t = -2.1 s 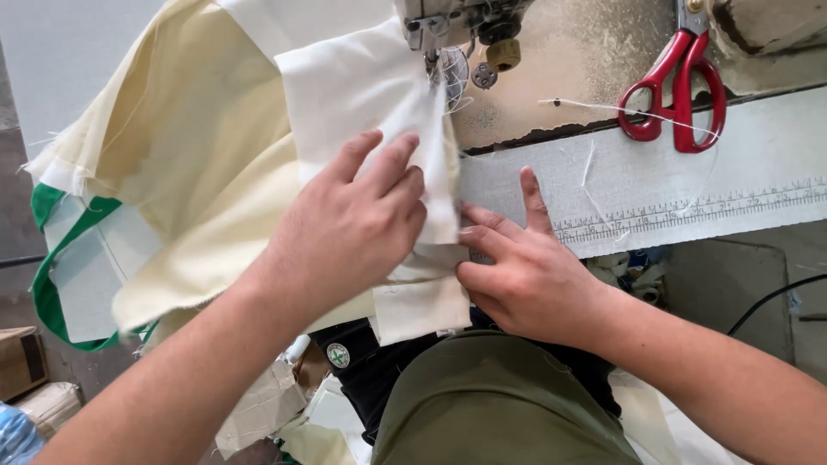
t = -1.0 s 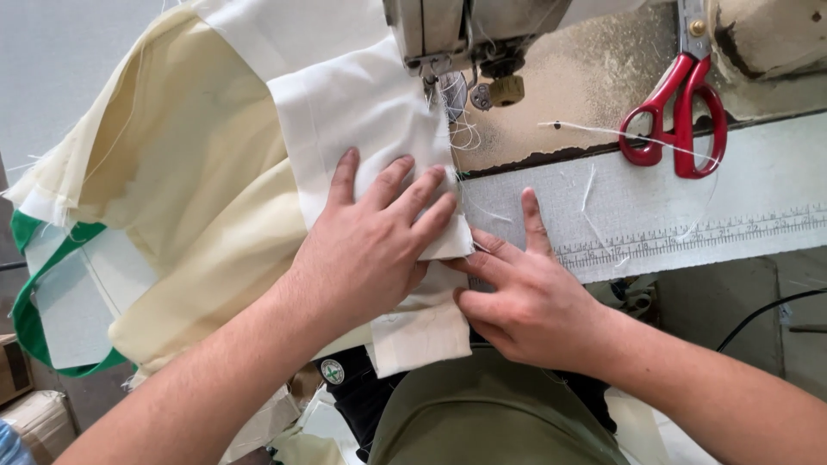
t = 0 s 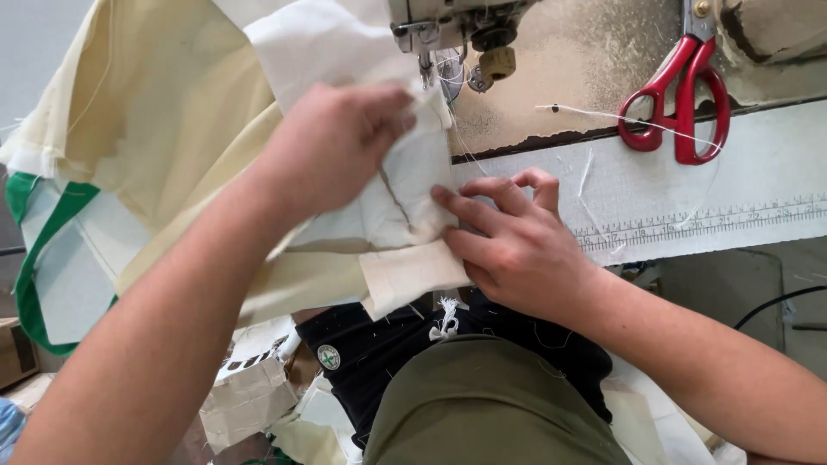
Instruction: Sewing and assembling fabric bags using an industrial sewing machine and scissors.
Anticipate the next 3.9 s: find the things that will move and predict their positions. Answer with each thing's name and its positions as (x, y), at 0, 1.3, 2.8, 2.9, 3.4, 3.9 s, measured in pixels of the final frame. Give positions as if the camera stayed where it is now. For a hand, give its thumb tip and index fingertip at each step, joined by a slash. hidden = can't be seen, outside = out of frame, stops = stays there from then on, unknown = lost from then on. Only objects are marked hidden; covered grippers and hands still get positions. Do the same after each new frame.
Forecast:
cream and white fabric bag with green handles: (233, 149) (243, 149) (243, 118) (237, 114) (232, 133) (235, 138)
left hand: (402, 122)/(414, 109) (411, 169)/(427, 144) (424, 187)/(435, 120) (421, 177)/(433, 109) (424, 119)/(435, 106) (415, 118)/(427, 98)
right hand: (458, 237)/(457, 243) (461, 234)/(471, 247) (457, 217)/(456, 232) (455, 206)/(455, 221) (455, 221)/(441, 208) (458, 225)/(441, 209)

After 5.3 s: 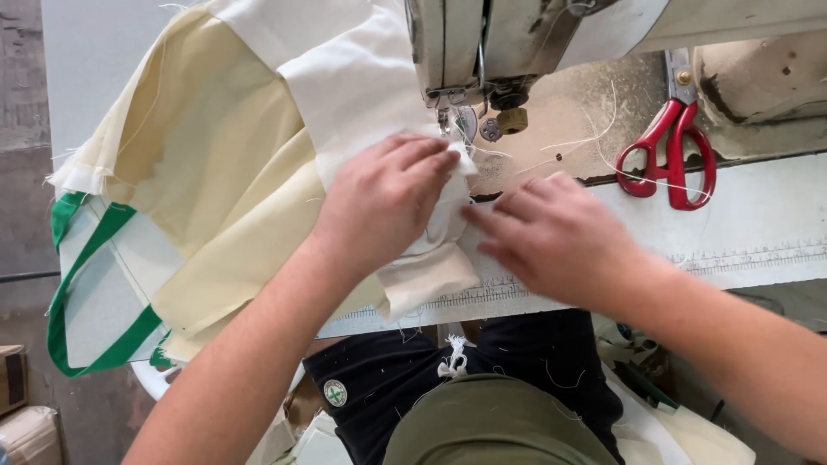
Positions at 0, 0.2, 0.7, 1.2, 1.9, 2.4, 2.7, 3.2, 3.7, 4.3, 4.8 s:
cream and white fabric bag with green handles: (265, 168) (273, 172) (270, 169) (263, 167) (273, 163) (275, 165) (272, 164) (276, 144) (269, 158) (268, 161) (277, 149)
left hand: (447, 176)/(456, 153) (446, 209)/(459, 178) (424, 172)/(444, 165) (413, 173)/(456, 130) (446, 188)/(461, 162) (447, 200)/(461, 173) (442, 205)/(460, 173) (442, 198)/(461, 158) (448, 193)/(456, 161) (438, 194)/(449, 172) (438, 193)/(435, 189)
right hand: (482, 239)/(470, 208) (467, 264)/(459, 226) (460, 280)/(461, 235) (483, 243)/(464, 235) (492, 250)/(472, 244) (485, 248)/(474, 246) (480, 248)/(473, 255) (459, 240)/(453, 223) (455, 257)/(450, 229) (469, 259)/(462, 240) (461, 261)/(473, 244)

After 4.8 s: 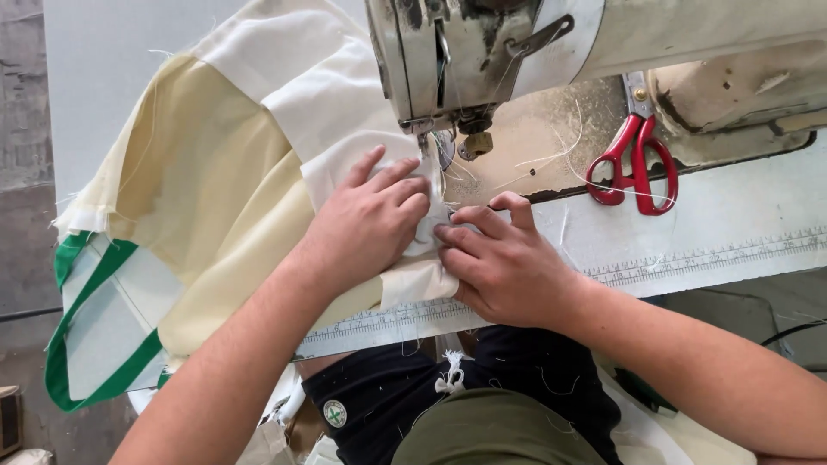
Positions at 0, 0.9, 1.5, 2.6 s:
left hand: (418, 214)/(415, 211) (428, 202)/(428, 165) (406, 270)/(404, 229) (424, 184)/(428, 185)
right hand: (441, 277)/(452, 260) (435, 262)/(434, 234) (444, 252)/(430, 229) (433, 268)/(441, 231)

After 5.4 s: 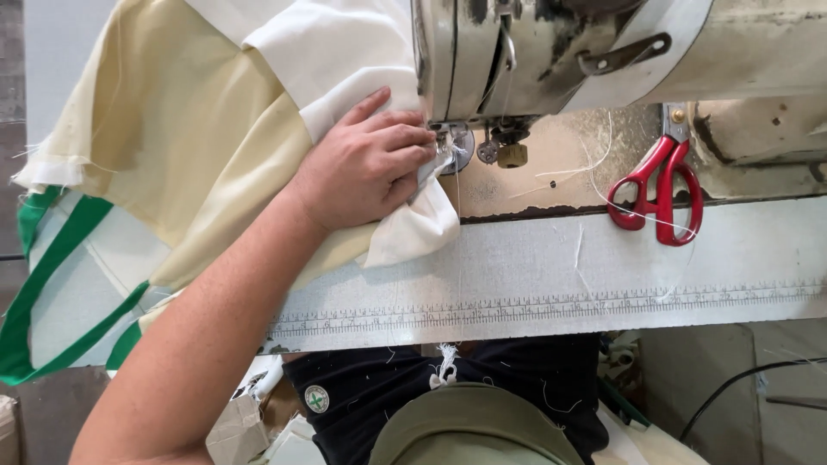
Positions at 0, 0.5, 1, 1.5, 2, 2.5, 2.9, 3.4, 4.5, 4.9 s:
cream and white fabric bag with green handles: (239, 136) (244, 123) (231, 102) (250, 158) (275, 146) (272, 145) (278, 112) (276, 74) (271, 80) (255, 91)
red-handled scissors: (668, 160) (668, 160) (668, 160) (668, 160) (668, 160) (668, 160) (668, 160) (668, 160) (683, 179) (662, 250)
left hand: (420, 166)/(435, 155) (423, 152)/(431, 152) (441, 167)/(408, 159) (3, 266)/(4, 264) (72, 347)/(15, 339) (81, 360)/(81, 355) (219, 214)/(140, 175) (415, 200)/(420, 178) (443, 168)/(412, 142) (430, 160)/(423, 133)

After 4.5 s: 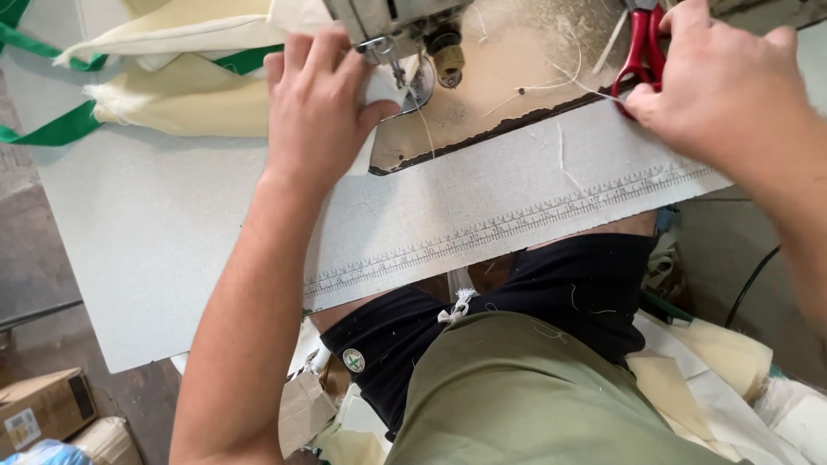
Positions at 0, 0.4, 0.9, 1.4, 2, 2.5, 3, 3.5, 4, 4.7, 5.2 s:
cream and white fabric bag with green handles: (220, 65) (210, 81) (203, 77) (207, 76) (207, 78) (204, 76) (203, 77) (208, 65) (208, 115) (223, 135) (228, 135)
red-handled scissors: (643, 39) (636, 122) (523, 110) (535, 108) (544, 107) (545, 103) (572, 91) (695, 50) (519, 52) stops
left hand: (401, 102)/(364, 86) (388, 100)/(374, 74) (401, 108)/(371, 77) (400, 107)/(372, 81) (397, 107)/(371, 77) (396, 108)/(370, 78) (396, 113)/(365, 88) (198, 170)/(187, 165) (258, 209)/(232, 183) (241, 246)/(189, 284) (269, 253)/(248, 253)
right hand: (625, 87)/(671, 38) (630, 168)/(672, 168) (543, 166)/(610, 120) (543, 164)/(603, 121) (548, 161)/(603, 125) (539, 153)/(610, 116) (556, 154)/(626, 121) (682, 116)/(713, 78) (554, 68)/(565, 25) (601, 117)/(633, 58) (546, 173)/(560, 128)

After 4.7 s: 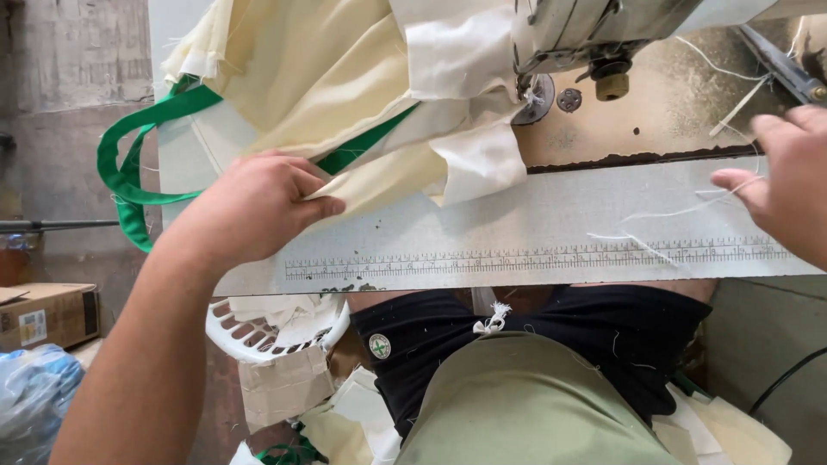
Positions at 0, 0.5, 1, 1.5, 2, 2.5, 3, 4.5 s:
cream and white fabric bag with green handles: (342, 97) (340, 99) (338, 102) (370, 129) (369, 149) (373, 138) (388, 140) (359, 145)
left hand: (347, 203)/(292, 226) (359, 217)/(343, 213) (417, 220)/(381, 188) (492, 260)/(496, 269) (535, 185)/(517, 106) (498, 176)/(507, 159) (411, 112)/(462, 31) (514, 153)/(521, 131)
right hand: (712, 171)/(761, 123) (638, 212)/(661, 173) (743, 178)/(746, 114) (497, 221)/(497, 216) (524, 135)/(526, 143) (534, 196)/(519, 185) (533, 183)/(524, 183) (562, 105)/(550, 96)

